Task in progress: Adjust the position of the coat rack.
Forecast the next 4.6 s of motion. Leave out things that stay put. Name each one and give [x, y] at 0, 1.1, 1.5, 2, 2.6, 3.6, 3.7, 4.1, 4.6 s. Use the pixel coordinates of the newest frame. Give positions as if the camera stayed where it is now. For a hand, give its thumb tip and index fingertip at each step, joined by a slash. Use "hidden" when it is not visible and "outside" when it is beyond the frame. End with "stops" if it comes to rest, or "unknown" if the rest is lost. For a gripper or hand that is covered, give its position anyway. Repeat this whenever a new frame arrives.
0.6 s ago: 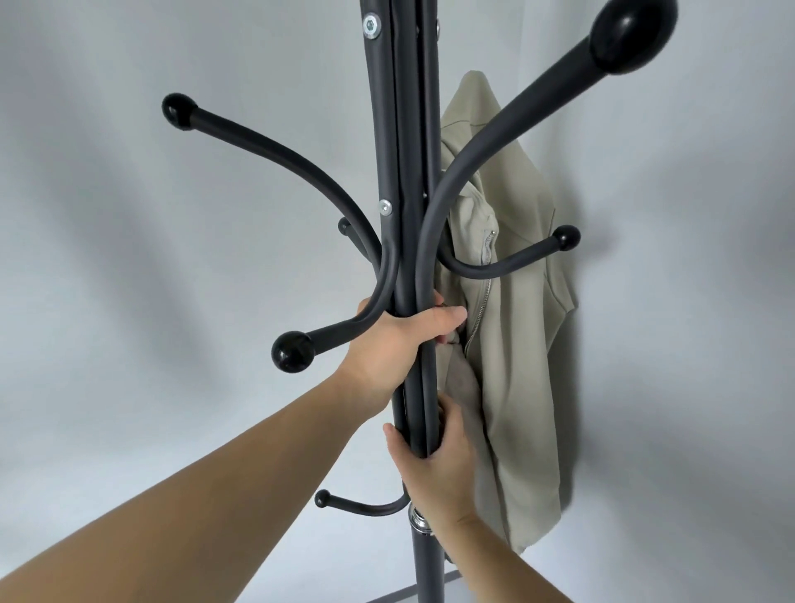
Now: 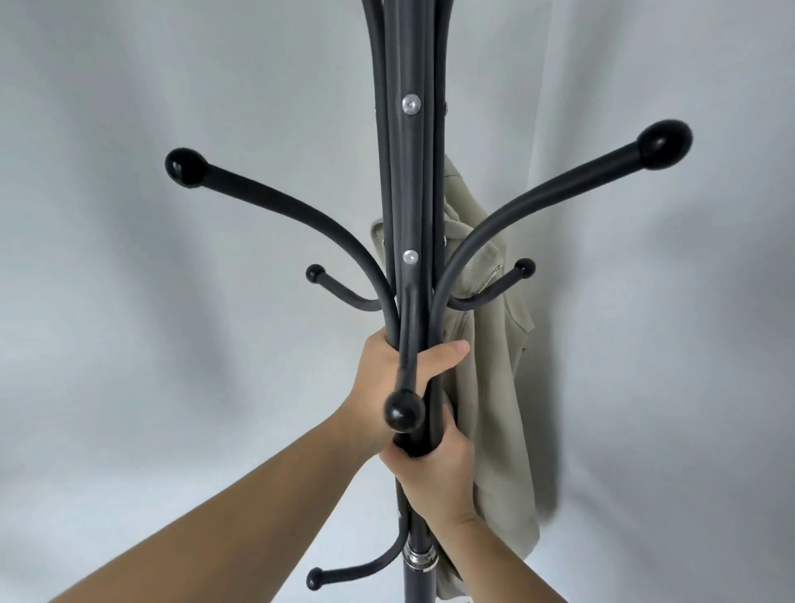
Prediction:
black metal coat rack with beige jacket: [414, 321] [456, 312] [465, 304] [490, 303] [492, 311] [497, 305] [493, 304] [492, 306] [491, 315]
left hand: [470, 351]/[443, 357] [502, 304]/[468, 303] [501, 316]/[482, 317] [534, 297]/[496, 308] [519, 330]/[493, 321] [517, 322]/[495, 317] [513, 320]/[491, 316] [510, 320]/[491, 317] [508, 347]/[490, 335]
right hand: [387, 437]/[407, 417] [441, 404]/[439, 392] [447, 422]/[447, 390] [482, 421]/[473, 397] [448, 413]/[458, 397] [458, 387]/[473, 399] [454, 385]/[470, 398] [450, 381]/[461, 386] [477, 407]/[484, 393]

